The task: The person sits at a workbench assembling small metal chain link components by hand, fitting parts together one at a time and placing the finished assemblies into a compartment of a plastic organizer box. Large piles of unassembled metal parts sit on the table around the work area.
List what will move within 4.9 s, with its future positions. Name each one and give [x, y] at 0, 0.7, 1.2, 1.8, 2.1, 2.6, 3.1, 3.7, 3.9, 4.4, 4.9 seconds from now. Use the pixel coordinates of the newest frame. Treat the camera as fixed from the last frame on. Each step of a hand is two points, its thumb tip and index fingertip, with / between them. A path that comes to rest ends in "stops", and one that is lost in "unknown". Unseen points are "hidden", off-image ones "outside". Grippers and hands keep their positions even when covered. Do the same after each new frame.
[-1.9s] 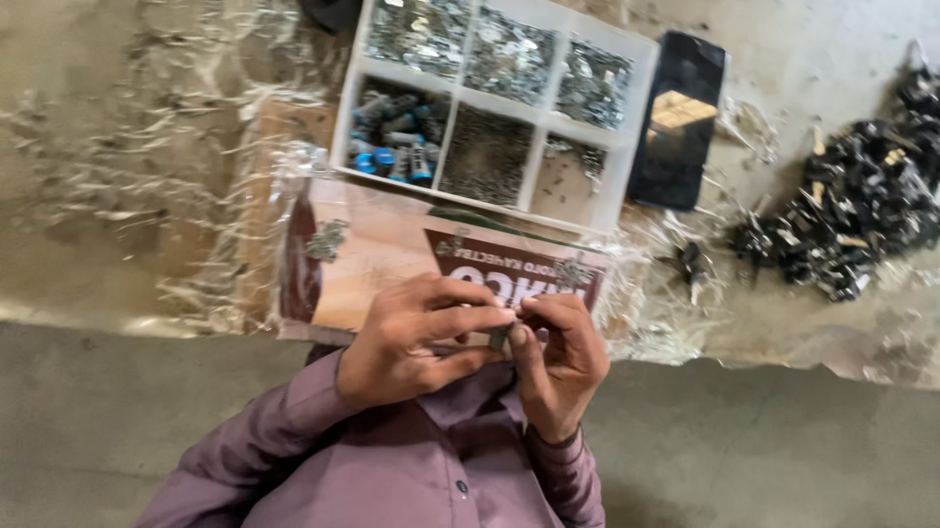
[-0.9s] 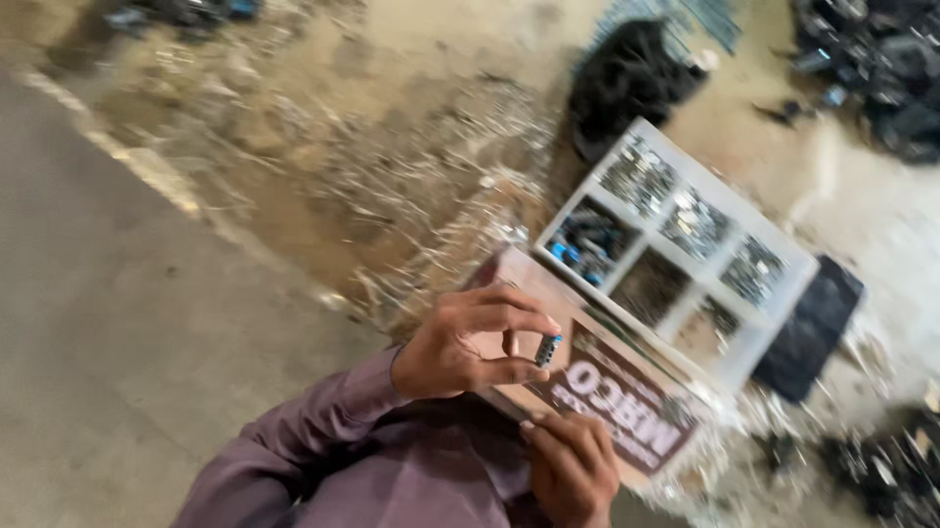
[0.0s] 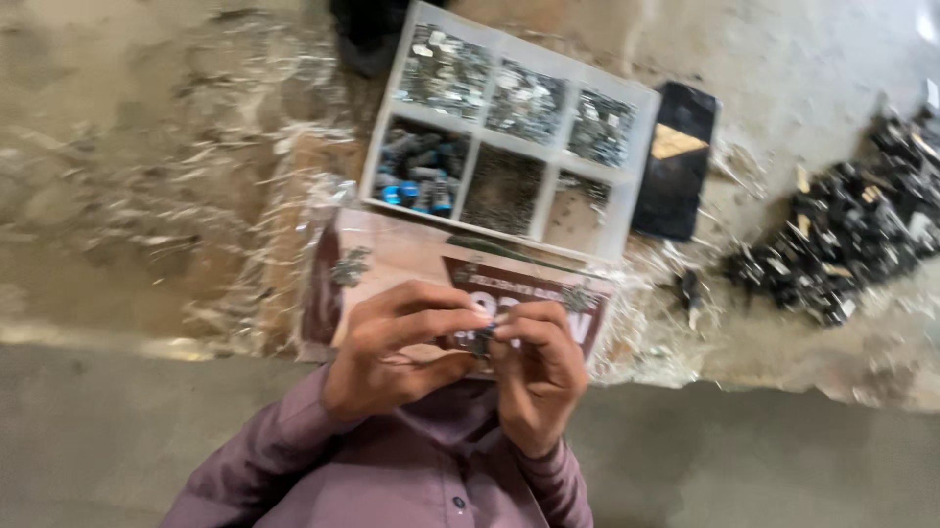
gray lock cylinder with blue cap: [482, 340] [501, 347] [501, 332] [520, 362] [517, 363] [524, 360] [521, 356] [422, 322] [301, 293] [453, 341] [473, 348]
left hand: [468, 364]/[476, 316] [490, 365]/[500, 323] [491, 351]/[498, 307] [501, 383]/[523, 342] [496, 383]/[521, 340] [501, 377]/[529, 337] [501, 375]/[528, 333] [426, 353]/[414, 299] [318, 316]/[283, 272] [445, 372]/[447, 319] [466, 380]/[471, 325]
right hand: [498, 336]/[503, 332] [552, 346]/[577, 346] [494, 380]/[548, 333] [535, 373]/[554, 374] [525, 369]/[542, 365] [535, 362]/[546, 359] [536, 353]/[542, 352] [426, 363]/[433, 330] [354, 348]/[368, 270] [496, 369]/[494, 369] [512, 359]/[524, 354]

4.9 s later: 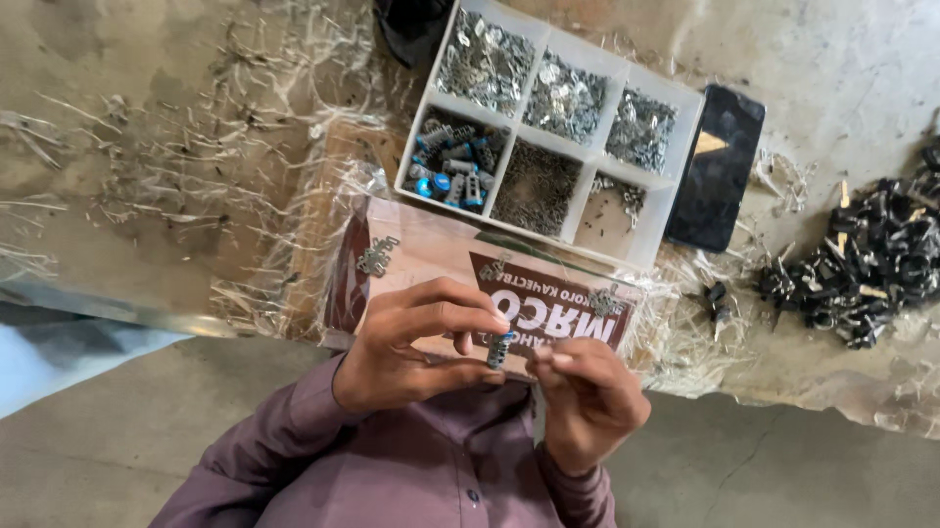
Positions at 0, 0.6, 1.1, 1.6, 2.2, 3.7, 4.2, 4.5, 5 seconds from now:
gray lock cylinder with blue cap: [499, 349] [508, 355] [463, 309] [340, 276] [459, 327] [515, 350] [522, 351] [525, 359] [537, 374]
left hand: [490, 380]/[500, 326] [497, 374]/[514, 334] [457, 329]/[457, 285] [357, 302]/[322, 252] [455, 350]/[455, 304] [508, 376]/[517, 326] [514, 374]/[525, 326] [516, 381]/[529, 336] [518, 388]/[537, 351]
right hand: [536, 361]/[549, 357] [511, 377]/[527, 357] [495, 357]/[510, 333] [372, 335]/[390, 261] [503, 369]/[509, 360] [529, 344]/[598, 309] [507, 378]/[571, 324] [513, 399]/[518, 376] [543, 387]/[552, 380]

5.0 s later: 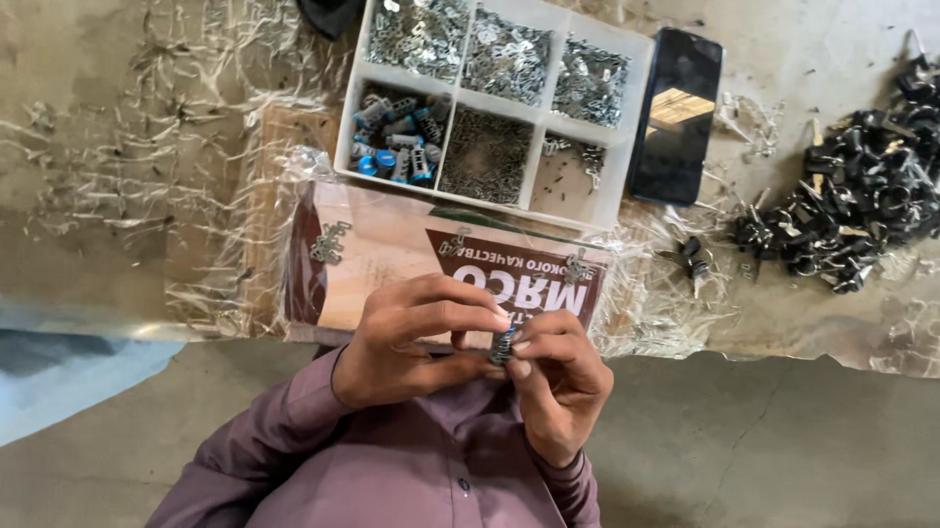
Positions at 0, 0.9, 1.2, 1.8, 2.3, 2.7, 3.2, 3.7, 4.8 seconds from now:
gray lock cylinder with blue cap: [502, 346] [494, 297] [496, 287] [499, 306] [482, 312] [478, 303] [477, 287] hidden hidden
black-headed keys on a ring: [693, 258] [693, 258] [689, 287] [544, 304] [529, 318] [518, 307] [509, 297] hidden hidden
left hand: [483, 362]/[496, 322] [478, 308]/[498, 289] [492, 300]/[504, 269] [488, 314]/[502, 288] [472, 318]/[484, 299] [474, 318]/[471, 270] [468, 305]/[468, 264] [425, 265]/[423, 249] [408, 221]/[421, 203]
right hand: [513, 360]/[521, 351] [660, 265]/[699, 253] [671, 280]/[689, 268] [539, 316]/[545, 287] [511, 323]/[523, 296] [499, 320]/[510, 290] [499, 312]/[502, 294] [669, 157]/[733, 75] [829, 278]/[819, 262]

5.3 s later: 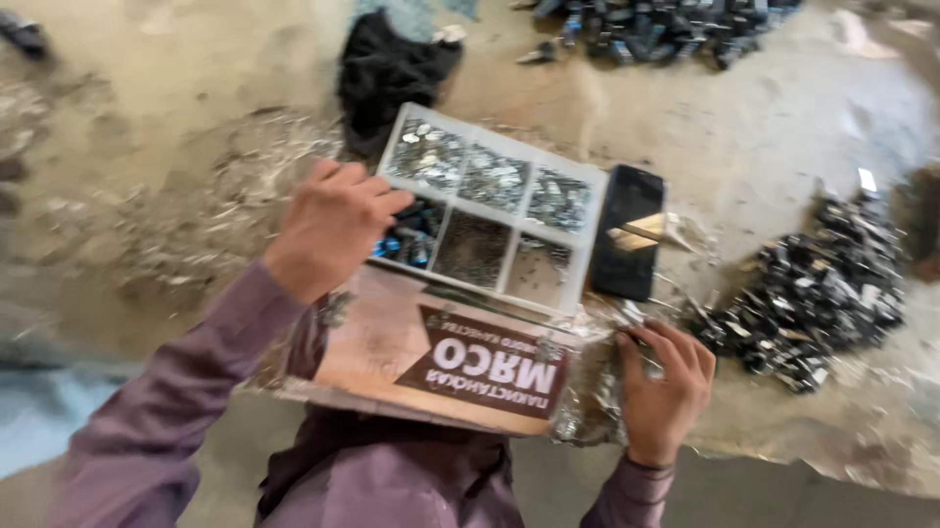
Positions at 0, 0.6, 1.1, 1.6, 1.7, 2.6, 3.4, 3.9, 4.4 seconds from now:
gray lock cylinder with blue cap: hidden [505, 316] [495, 287] [462, 247] [461, 247] [443, 230] [451, 231] [454, 236] [456, 241]
left hand: [376, 215]/[405, 197] [485, 333]/[494, 297] [485, 315]/[498, 264] [469, 264]/[479, 213] [465, 267]/[477, 213] [448, 246]/[447, 206] [453, 251]/[452, 204] [450, 254]/[457, 207] [455, 258]/[459, 212]
right hand: [629, 338]/[643, 328] [517, 332]/[533, 324] [503, 303]/[518, 289] [486, 261]/[494, 232] [478, 256]/[489, 230] [481, 224]/[483, 209] [476, 236]/[474, 229] [471, 246]/[471, 232] [474, 250]/[473, 242]

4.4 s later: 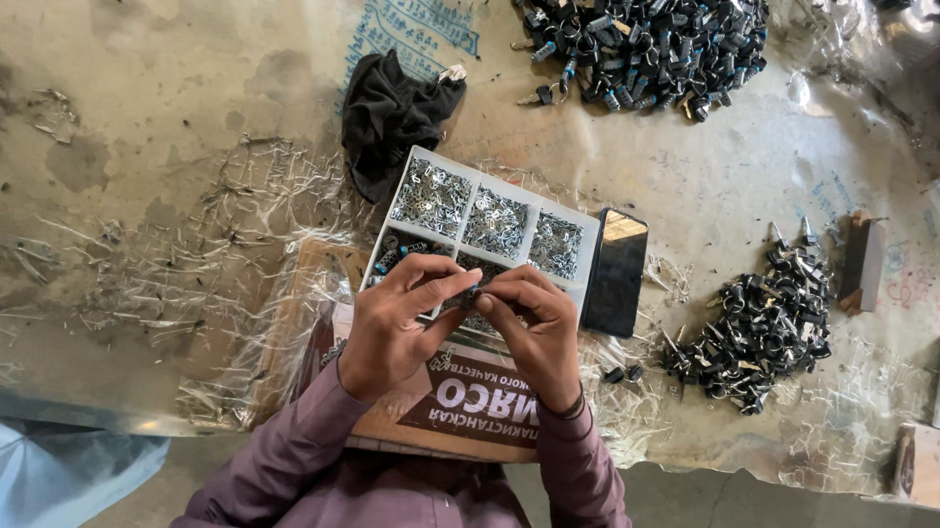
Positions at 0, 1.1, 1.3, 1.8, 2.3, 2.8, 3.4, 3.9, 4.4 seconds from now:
gray lock cylinder with blue cap: [470, 296] [472, 302] [473, 304] [455, 281] [461, 284] [464, 294] [465, 298] stops
left hand: [466, 310]/[476, 270] [470, 316]/[479, 280] [473, 319]/[478, 281] [458, 298]/[454, 255] [458, 301]/[460, 259] [463, 311]/[459, 270] [461, 312]/[469, 278] stops
right hand: [482, 300]/[481, 292] [488, 308]/[489, 301] [485, 312]/[490, 299] [475, 293]/[492, 285] [477, 274]/[480, 269] [481, 295]/[483, 291] [477, 301]/[483, 297] [482, 309]/[488, 296] [486, 307]/[493, 293]

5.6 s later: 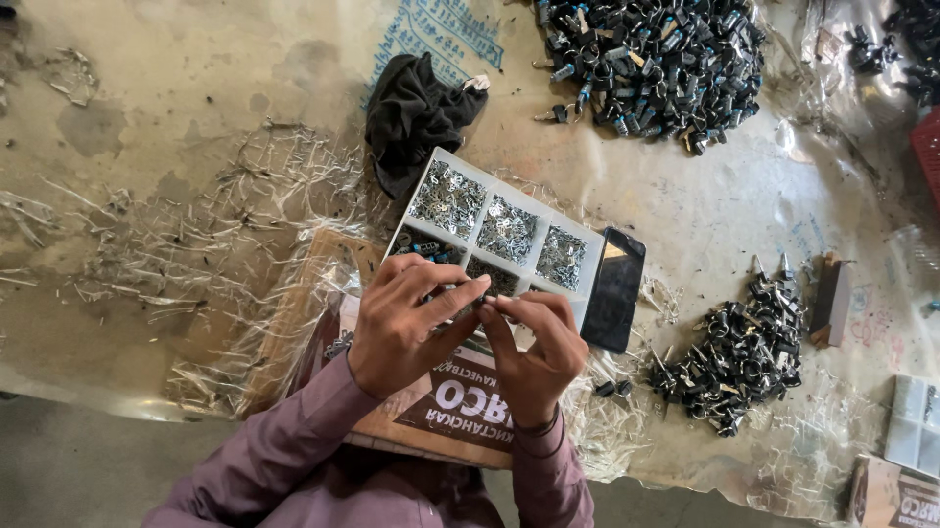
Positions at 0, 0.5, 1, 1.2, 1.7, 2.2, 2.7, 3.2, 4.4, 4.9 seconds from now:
gray lock cylinder with blue cap: [482, 299] [478, 299] [477, 297] [479, 302] [480, 305] [478, 304] [479, 301] [482, 296] [478, 315] [464, 317]
left hand: [471, 312]/[481, 278] [472, 312]/[479, 276] [469, 312]/[480, 276] [473, 312]/[478, 275] [477, 317]/[480, 281] [479, 318]/[479, 279] [477, 316]/[477, 277] [479, 312]/[474, 273] [484, 335]/[484, 298] [470, 340]/[470, 291]
right hand: [484, 309]/[502, 299] [488, 316]/[501, 300] [486, 303]/[493, 297] [509, 305]/[502, 302] [499, 309]/[496, 307] [509, 290]/[522, 277] [478, 296]/[473, 276] [491, 283]/[492, 270] [494, 331]/[496, 307] [575, 367]/[594, 367]

